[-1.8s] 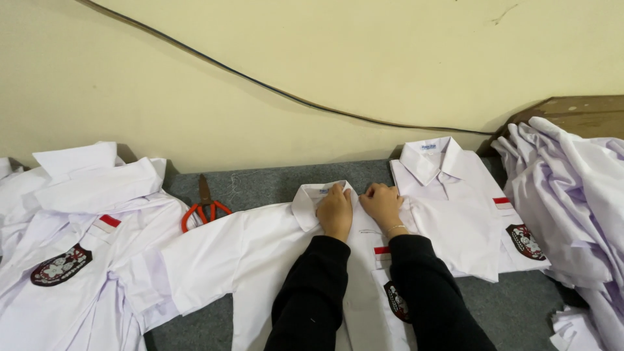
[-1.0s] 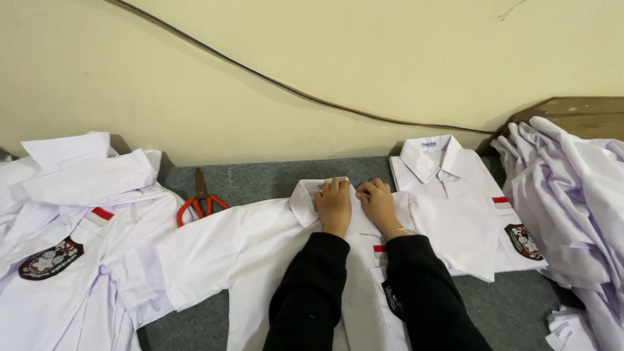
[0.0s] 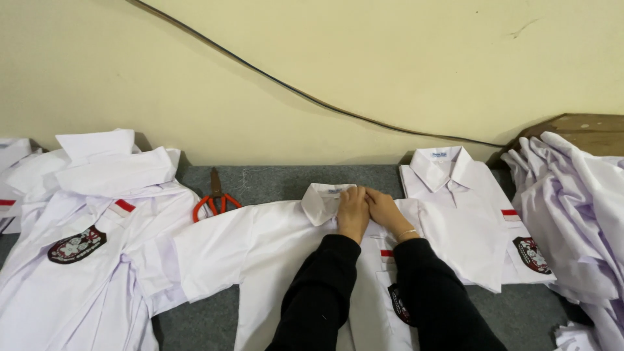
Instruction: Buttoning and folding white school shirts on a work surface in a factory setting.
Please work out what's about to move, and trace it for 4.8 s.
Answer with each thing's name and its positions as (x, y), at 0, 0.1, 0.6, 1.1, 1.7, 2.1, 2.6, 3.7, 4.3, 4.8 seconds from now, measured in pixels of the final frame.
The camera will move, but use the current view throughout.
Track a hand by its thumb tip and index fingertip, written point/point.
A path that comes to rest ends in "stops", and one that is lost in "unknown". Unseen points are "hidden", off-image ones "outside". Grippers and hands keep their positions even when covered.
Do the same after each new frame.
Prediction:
white short-sleeved school shirt: (361, 294) (361, 297) (346, 296) stops
left hand: (362, 200)/(361, 201) (361, 204)/(361, 204) (320, 198)/(326, 194) (321, 199)/(319, 196) (320, 193)/(317, 193) (319, 192)/(314, 184) (303, 193)/(301, 194) (311, 198)/(307, 195) (306, 200)/(307, 195) (298, 189)/(299, 189)
right hand: (364, 195)/(357, 190) (361, 198)/(355, 190) (346, 201)/(346, 190) (328, 212)/(335, 210) (334, 207)/(337, 213) (332, 211)/(338, 211) (325, 210)/(325, 197) (321, 218)/(319, 198) stops

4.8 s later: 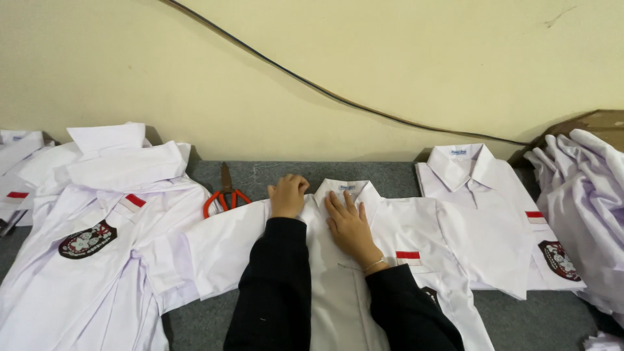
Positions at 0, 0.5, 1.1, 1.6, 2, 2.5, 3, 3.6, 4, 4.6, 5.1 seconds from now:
left hand: (305, 185)/(307, 186) (325, 200)/(328, 190) (311, 193)/(310, 189) (315, 194)/(316, 189) (312, 199)/(312, 197) (320, 194)/(319, 191) (318, 193)/(328, 178) (325, 177)/(325, 182) (336, 201)/(332, 199) (347, 211)/(333, 195) (315, 187)/(307, 175)
right hand: (329, 219)/(325, 198) (334, 215)/(328, 195) (329, 222)/(325, 207) (336, 212)/(336, 197) (336, 215)/(335, 200) (340, 216)/(337, 200) (339, 216)/(337, 201) (339, 215)/(338, 195) (340, 210)/(353, 197) (355, 206)/(367, 192) (384, 198)/(388, 186)

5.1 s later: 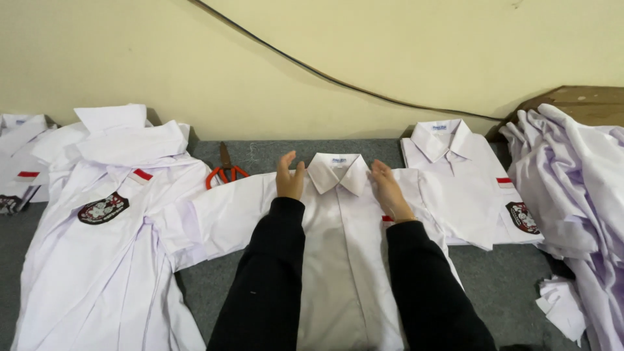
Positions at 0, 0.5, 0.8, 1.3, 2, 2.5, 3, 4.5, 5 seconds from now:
left hand: (306, 164)/(298, 154) (339, 216)/(337, 212) (343, 229)/(340, 217) (344, 221)/(341, 220) stops
right hand: (369, 173)/(373, 163) (336, 231)/(349, 224) (351, 224)/(351, 220) (352, 221)/(353, 220) (350, 219)/(349, 217) (348, 222)/(348, 214) (348, 225)/(352, 210) (344, 227)/(349, 212) (347, 229)/(351, 219)

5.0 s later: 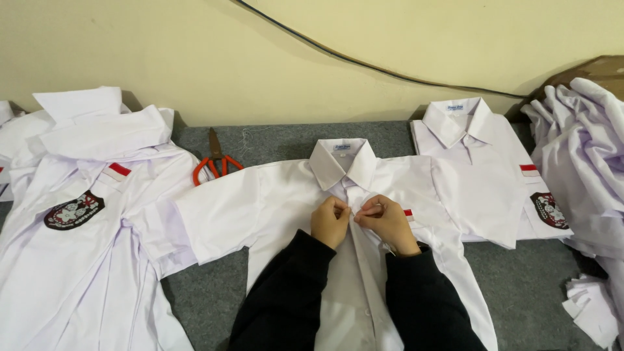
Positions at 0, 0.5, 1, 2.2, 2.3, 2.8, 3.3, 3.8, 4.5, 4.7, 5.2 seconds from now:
white short-sleeved school shirt: (357, 253) (357, 253) (358, 253) (351, 258) (351, 261) (354, 265) (355, 268) (355, 265) stops
left hand: (349, 209)/(346, 208) (348, 210)/(346, 208) (348, 215)/(343, 201) (340, 208)/(342, 184) (331, 202)/(327, 177) (299, 323)/(279, 320) outside (359, 269)/(353, 265) (358, 265)/(353, 263) stops
right hand: (355, 223)/(360, 211) (354, 215)/(357, 209) (354, 215)/(358, 212) (354, 221)/(348, 208) (363, 211)/(361, 193) (457, 275)/(471, 278) (354, 279)/(361, 264) (366, 262)/(365, 260) (365, 259)/(369, 252) (363, 261)/(366, 257) (369, 266)/(372, 256)

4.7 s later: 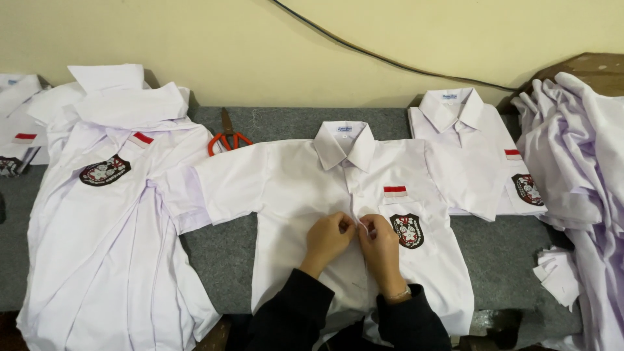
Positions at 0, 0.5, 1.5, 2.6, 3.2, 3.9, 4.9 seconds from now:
left hand: (355, 228)/(351, 227) (355, 227)/(350, 227) (354, 228)/(352, 227) (354, 228)/(349, 226) (355, 228)/(353, 225) (354, 228)/(351, 223) (260, 206)/(260, 204)
right hand: (360, 226)/(362, 222) (365, 231)/(368, 222) (353, 234)/(368, 214) (358, 233)/(364, 220) (362, 229)/(363, 221) (362, 228)/(367, 226) (460, 210)/(454, 201)

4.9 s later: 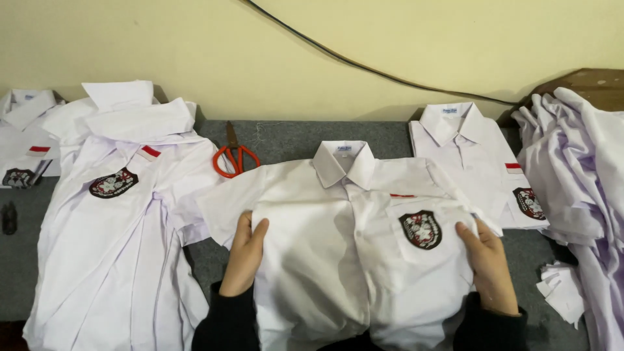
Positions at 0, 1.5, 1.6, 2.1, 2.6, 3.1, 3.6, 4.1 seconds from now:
white short-sleeved school shirt: (357, 234) (355, 189) stops
left hand: (263, 218)/(263, 217) (353, 224)/(350, 219) (353, 224)/(350, 220) (357, 221)/(356, 217) stops
right hand: (459, 225)/(454, 216) (362, 223)/(369, 222) (366, 221)/(367, 221) (363, 220)/(361, 218) (361, 224)/(358, 221) (364, 223)/(361, 220) (365, 222)/(360, 220) (360, 226)/(360, 220)

